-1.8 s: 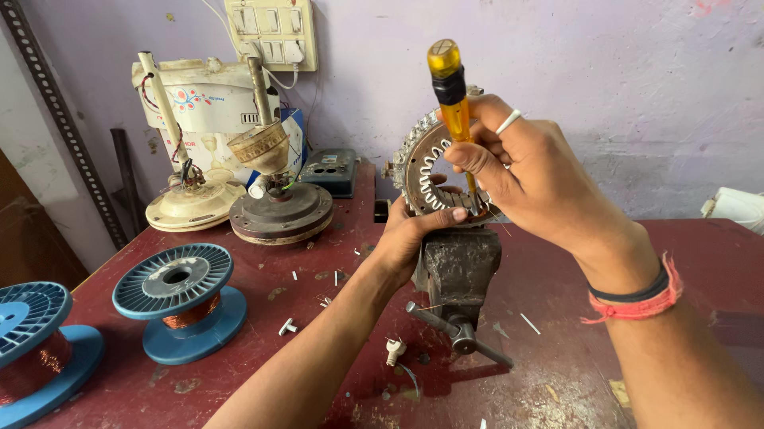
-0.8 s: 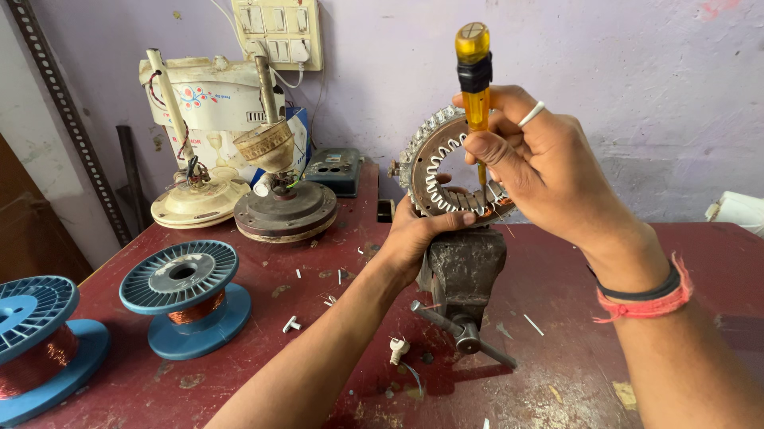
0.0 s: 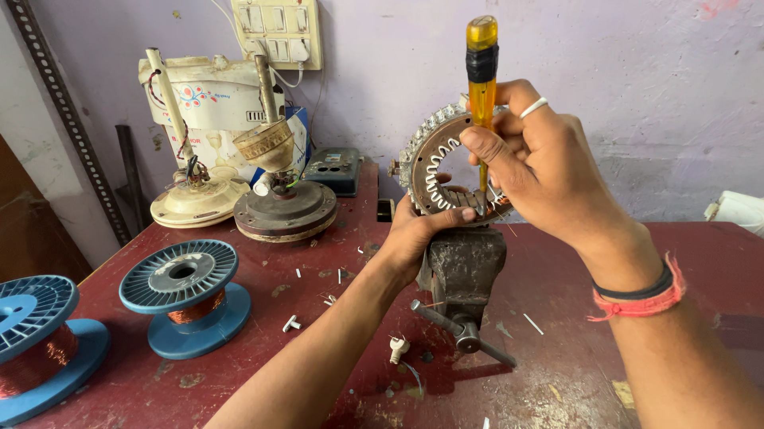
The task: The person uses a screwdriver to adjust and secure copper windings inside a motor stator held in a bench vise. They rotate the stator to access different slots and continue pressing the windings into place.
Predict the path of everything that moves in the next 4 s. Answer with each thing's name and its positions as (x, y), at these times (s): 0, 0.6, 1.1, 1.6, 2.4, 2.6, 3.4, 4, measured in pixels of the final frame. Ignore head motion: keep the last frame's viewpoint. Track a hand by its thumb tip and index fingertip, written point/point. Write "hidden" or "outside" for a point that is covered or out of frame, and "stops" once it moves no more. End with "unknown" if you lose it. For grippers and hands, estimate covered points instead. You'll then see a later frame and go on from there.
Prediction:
yellow-handled screwdriver: (482, 105) (487, 102) (566, 105) (536, 245) (544, 307) stops
motor stator with copper windings: (460, 166) (459, 165) (468, 164) stops
right hand: (467, 135)/(474, 114) (473, 132)/(482, 108) (549, 123)/(562, 124) (536, 259)/(550, 257) (540, 231)/(546, 207) (511, 231)/(487, 206) (491, 220)/(489, 210) (489, 222)/(490, 215)

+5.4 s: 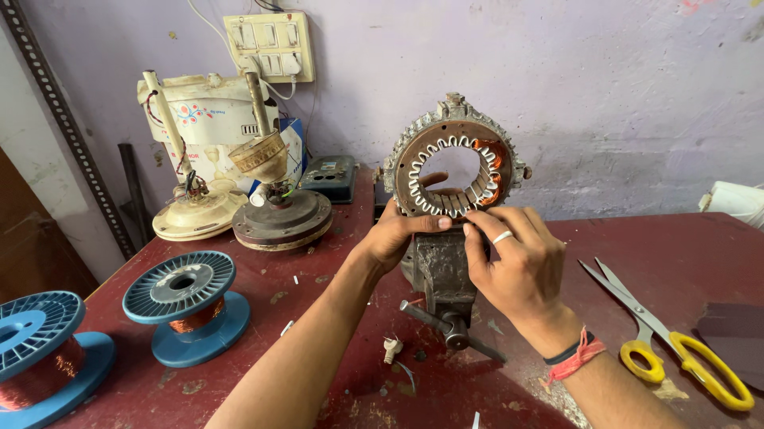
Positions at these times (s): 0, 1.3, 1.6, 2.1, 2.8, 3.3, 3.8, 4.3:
left hand: (448, 226)/(446, 179) (489, 302)/(456, 197) (492, 319)/(457, 205) (495, 319)/(454, 226) (494, 281)/(454, 200) (489, 294)/(457, 240) (490, 315)/(454, 233) (488, 331)/(454, 212)
right hand: (468, 226)/(472, 213) (515, 142)/(468, 150) (510, 160)/(463, 171) (517, 146)/(464, 163) (509, 146)/(454, 174) (511, 155)/(469, 169) (510, 157)/(471, 171) (506, 166)/(464, 183)

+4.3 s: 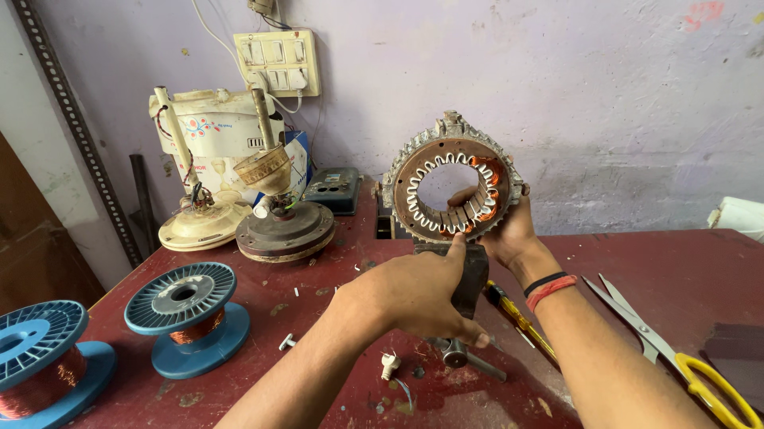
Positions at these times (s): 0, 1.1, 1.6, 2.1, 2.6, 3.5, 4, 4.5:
left hand: (479, 348)/(448, 226) (486, 326)/(459, 347) (401, 264)/(357, 247) (445, 231)/(433, 205) (446, 233)/(434, 189) (446, 238)/(433, 191) (448, 239)/(433, 194) (446, 234)/(432, 193)
right hand: (503, 179)/(460, 196) (503, 179)/(463, 178) (502, 175)/(463, 175) (500, 179)/(462, 190) (540, 183)/(484, 180) (472, 224)/(472, 207) (465, 238)/(483, 198) (514, 231)/(525, 243)

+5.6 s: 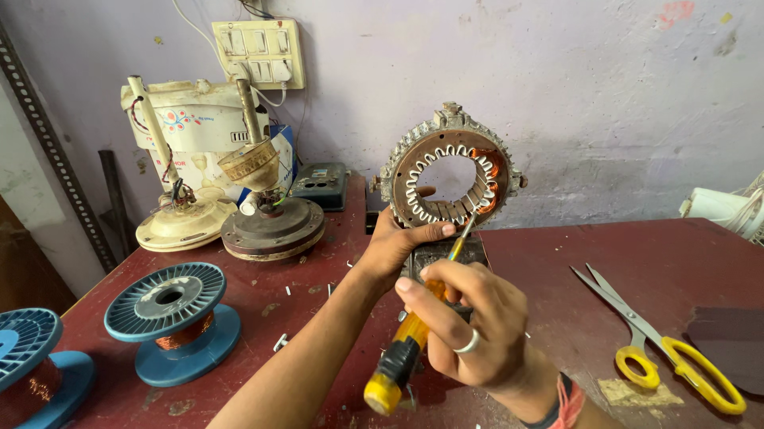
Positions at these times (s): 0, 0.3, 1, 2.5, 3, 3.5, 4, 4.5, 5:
yellow-handled screwdriver: (424, 312) (418, 307) (422, 300) (436, 293) (550, 273) (586, 261) (570, 265) (576, 266) (593, 279)
right hand: (429, 304)/(410, 284) (419, 300)/(395, 282) (423, 294)/(403, 269) (429, 279)/(426, 265) (505, 252)/(519, 237) (545, 238)/(550, 230) (543, 241)/(548, 234) (552, 240)/(558, 233) (556, 244)/(565, 233)

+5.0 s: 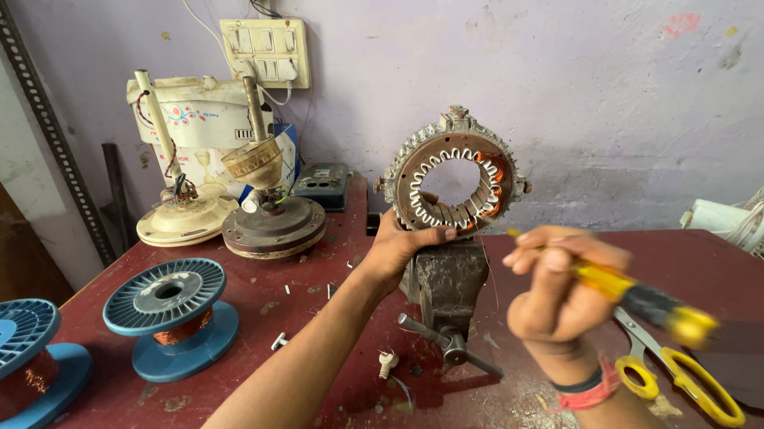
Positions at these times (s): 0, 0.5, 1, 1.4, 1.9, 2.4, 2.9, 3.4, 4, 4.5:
yellow-handled screwdriver: (599, 280) (528, 268) (523, 296) stops
left hand: (451, 235)/(437, 202) (448, 232)/(436, 199) (449, 235)/(436, 204) (448, 236)/(436, 205) (449, 234)/(437, 204) (450, 234)/(437, 205) (412, 214)/(378, 171) (413, 215)/(366, 151) (452, 237)/(437, 192) (448, 227)/(432, 190)
right hand: (558, 249)/(567, 239) (521, 280)/(534, 279) (515, 274)/(524, 270) (480, 247)/(473, 241) (478, 237)/(484, 239) (456, 331)/(461, 334) (432, 377)/(453, 377) (537, 208)/(545, 231) (494, 218)/(469, 179) (464, 219)/(459, 187)

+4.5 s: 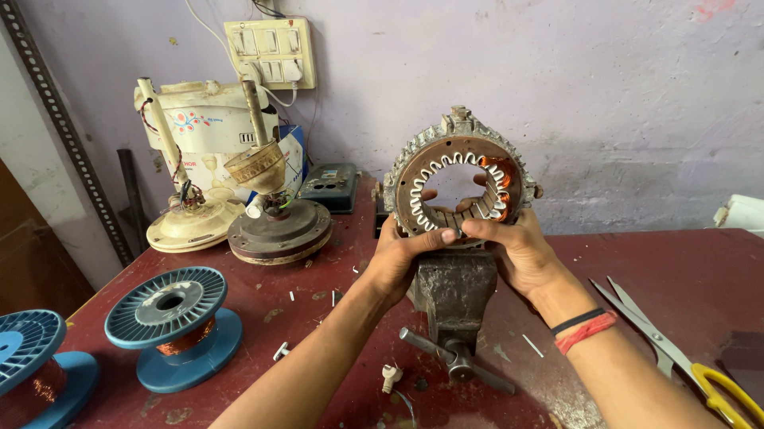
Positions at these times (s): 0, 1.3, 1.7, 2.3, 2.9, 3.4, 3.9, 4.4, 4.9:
yellow-handled screwdriver: (535, 311) (535, 311) (535, 311) (581, 236) (571, 238) (558, 231) (538, 223) (553, 259) (552, 255)
right hand: (469, 228)/(465, 190) (474, 239)/(460, 204) (533, 201)/(502, 197) (579, 240)/(596, 237) (521, 231)/(552, 212) (511, 226)/(544, 215) (503, 225)/(543, 229) (511, 237)/(539, 226) (505, 242)/(534, 227)

